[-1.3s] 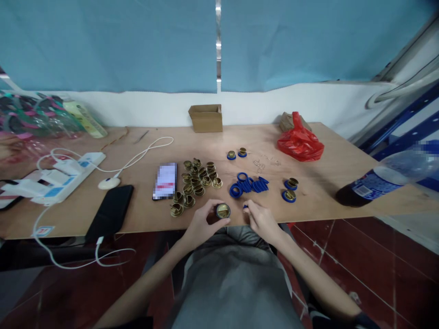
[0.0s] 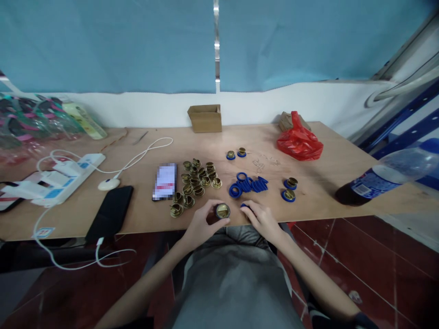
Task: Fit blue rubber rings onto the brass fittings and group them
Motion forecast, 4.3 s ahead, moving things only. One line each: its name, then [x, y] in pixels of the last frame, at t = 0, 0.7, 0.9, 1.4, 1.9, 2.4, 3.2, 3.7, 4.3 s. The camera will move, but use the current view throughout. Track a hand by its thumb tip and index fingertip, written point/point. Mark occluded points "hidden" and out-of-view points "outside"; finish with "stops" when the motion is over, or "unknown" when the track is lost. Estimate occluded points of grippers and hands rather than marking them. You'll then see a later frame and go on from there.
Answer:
right hand: [242, 207]/[240, 210] [244, 208]/[242, 214] [240, 211]/[237, 206] [236, 213]/[234, 197] [238, 211]/[235, 206] [238, 210]/[235, 206] [228, 210]/[226, 209] [235, 207]/[229, 207] [236, 208]/[229, 210]

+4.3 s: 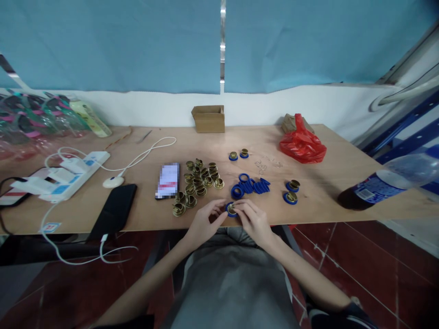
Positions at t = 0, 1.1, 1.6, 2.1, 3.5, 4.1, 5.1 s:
brass fitting with blue ring: [232, 209] [235, 211] [272, 193] [299, 180] stops
brass fitting: [219, 184] [219, 184] [219, 184] [219, 184] [225, 211] [225, 208] [220, 205]
left hand: [227, 213]/[228, 203] [225, 213]/[229, 209] [226, 214]/[229, 217] [226, 214]/[230, 217] [220, 206]/[227, 204] [219, 203]/[225, 200] [217, 201]/[224, 200]

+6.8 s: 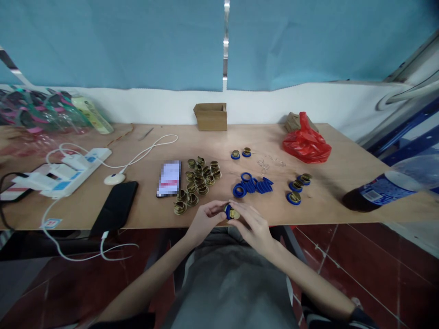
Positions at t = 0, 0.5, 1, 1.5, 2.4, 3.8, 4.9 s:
blue rubber ring: [229, 211] [231, 208] [232, 211] [232, 215] [232, 217] [234, 220] [233, 213]
left hand: [229, 214]/[231, 205] [229, 211]/[233, 203] [228, 210]/[234, 206] [230, 213]/[234, 212] [233, 220]/[230, 217] [232, 217]/[232, 218] [232, 218]/[234, 206]
right hand: [232, 221]/[230, 203] [242, 210]/[240, 196] [240, 209]/[235, 209] [239, 212]/[239, 219] [237, 216]/[239, 220] [238, 214]/[237, 218] [237, 206]/[239, 215]

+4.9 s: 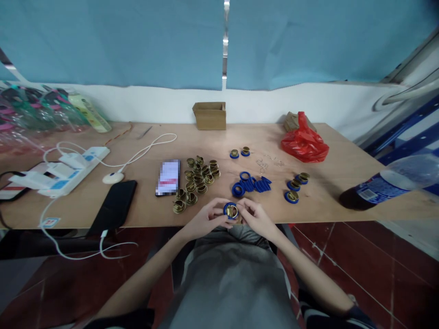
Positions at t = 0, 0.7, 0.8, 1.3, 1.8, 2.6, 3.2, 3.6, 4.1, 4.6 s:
right hand: [235, 205]/[237, 213] [237, 212]/[237, 215] [237, 211]/[238, 216] [239, 209]/[236, 211] [239, 210]/[233, 202] [258, 167]/[257, 162] [256, 166]/[261, 164] [257, 164]/[258, 162] [259, 161]/[261, 161] [269, 161]/[267, 162]

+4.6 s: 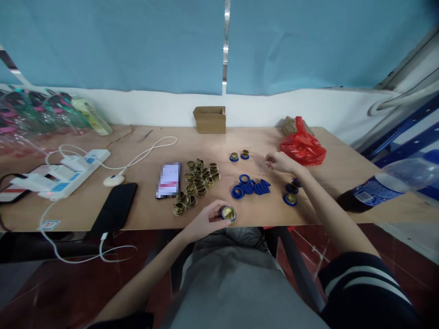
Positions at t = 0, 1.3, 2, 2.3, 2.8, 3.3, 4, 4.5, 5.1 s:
right hand: [268, 164]/[266, 165] [274, 166]/[270, 167] [275, 167]/[267, 166] [272, 165]/[267, 164] [250, 197]/[253, 199] [239, 207]/[238, 214] [233, 215]/[236, 219] [233, 221]/[237, 227] [235, 225]/[232, 230]

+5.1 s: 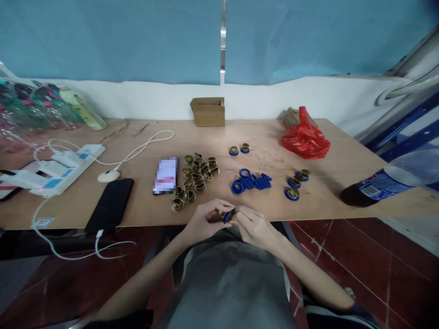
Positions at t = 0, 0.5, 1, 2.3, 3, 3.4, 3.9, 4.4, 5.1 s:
blue rubber ring: [227, 216] [226, 217] [226, 216] [231, 213] [293, 165] stops
brass fitting: [228, 216] [228, 215] [228, 215] [228, 212] [295, 162] [295, 165] stops
brass fitting with blue ring: [233, 151] [233, 151] [233, 151] [233, 151] [233, 151] [233, 151] [234, 151] [233, 166] [223, 209]
left hand: [232, 227]/[230, 214] [231, 225]/[229, 214] [232, 230]/[231, 211] [224, 218]/[231, 208] [230, 213]/[232, 216] [229, 213]/[232, 216] [229, 213]/[233, 216] [228, 207]/[230, 200] [231, 221]/[228, 205]
right hand: [235, 221]/[232, 227] [234, 221]/[231, 228] [225, 218]/[237, 213] [225, 218]/[227, 208] [298, 159]/[298, 162] [300, 161]/[300, 160] [237, 150]/[234, 146] [237, 161]/[237, 165] [237, 194]/[236, 185]

